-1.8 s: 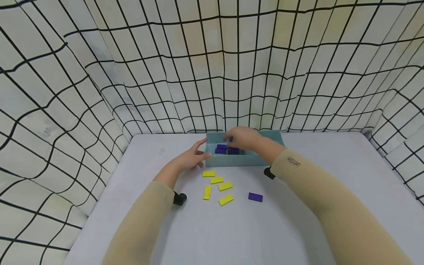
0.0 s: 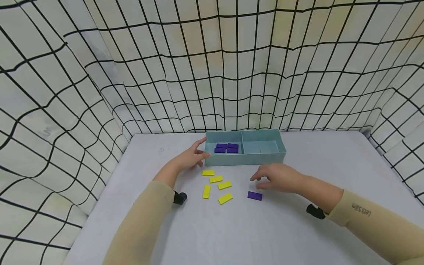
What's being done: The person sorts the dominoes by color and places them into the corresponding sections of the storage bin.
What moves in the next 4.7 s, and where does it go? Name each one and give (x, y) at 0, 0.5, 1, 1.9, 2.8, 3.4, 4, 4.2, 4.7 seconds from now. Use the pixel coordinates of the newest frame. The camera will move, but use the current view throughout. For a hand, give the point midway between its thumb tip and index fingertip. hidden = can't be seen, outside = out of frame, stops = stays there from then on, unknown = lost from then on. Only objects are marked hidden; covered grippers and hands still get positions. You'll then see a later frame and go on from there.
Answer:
purple domino: (255, 196) (254, 195) (254, 195) (255, 185) (247, 154) (234, 144) (227, 145) stops
right hand: (245, 185) (245, 196) (245, 198) (245, 188) (238, 156) (225, 146) (218, 147) stops

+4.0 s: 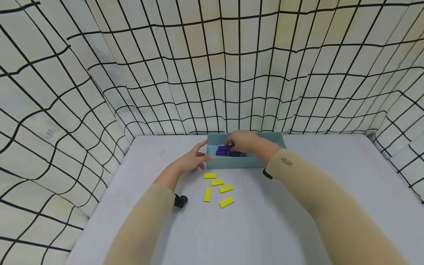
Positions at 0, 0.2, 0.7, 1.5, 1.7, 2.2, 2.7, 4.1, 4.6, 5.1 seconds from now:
right hand: (220, 149) (219, 149) (219, 149) (218, 147) (219, 147) (225, 153) (232, 170) (218, 199) stops

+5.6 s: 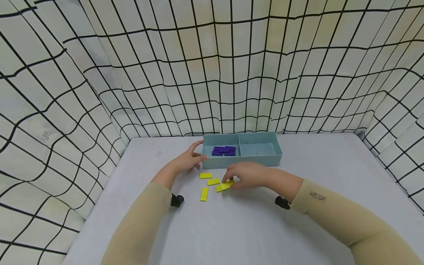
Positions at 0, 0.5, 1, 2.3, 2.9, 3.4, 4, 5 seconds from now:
yellow domino: (228, 183) (243, 161) (251, 150) stops
right hand: (218, 186) (234, 163) (243, 152) (242, 152) (239, 150) (239, 147) (241, 153) (226, 173)

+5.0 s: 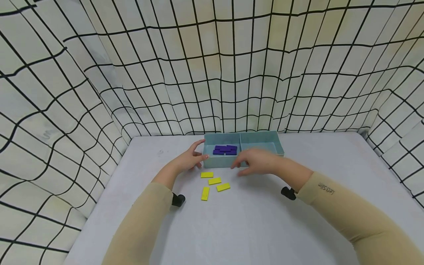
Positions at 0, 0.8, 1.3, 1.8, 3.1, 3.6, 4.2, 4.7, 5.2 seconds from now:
yellow domino: (223, 187) (223, 187) (223, 187) (223, 188) (250, 156) (265, 147) (265, 149) stops
right hand: (227, 172) (215, 186) (214, 189) (214, 189) (241, 157) (256, 148) stops

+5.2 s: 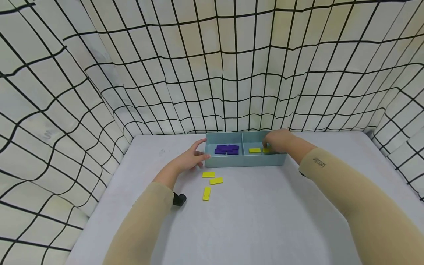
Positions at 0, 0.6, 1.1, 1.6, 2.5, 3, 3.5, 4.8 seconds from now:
yellow domino: (207, 194) (207, 194) (207, 194) (207, 194) (207, 194) (207, 194) (207, 194) (234, 177)
right hand: (258, 150) (256, 146) (256, 146) (250, 158) (218, 183) (204, 190) (199, 195) (226, 178)

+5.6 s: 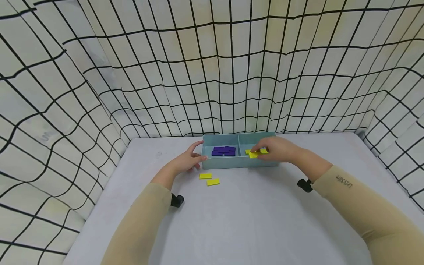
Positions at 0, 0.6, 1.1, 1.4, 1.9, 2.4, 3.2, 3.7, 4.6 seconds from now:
right hand: (246, 155) (246, 148) (245, 148) (245, 148) (243, 147) (242, 149) (242, 148) (241, 146) (245, 153)

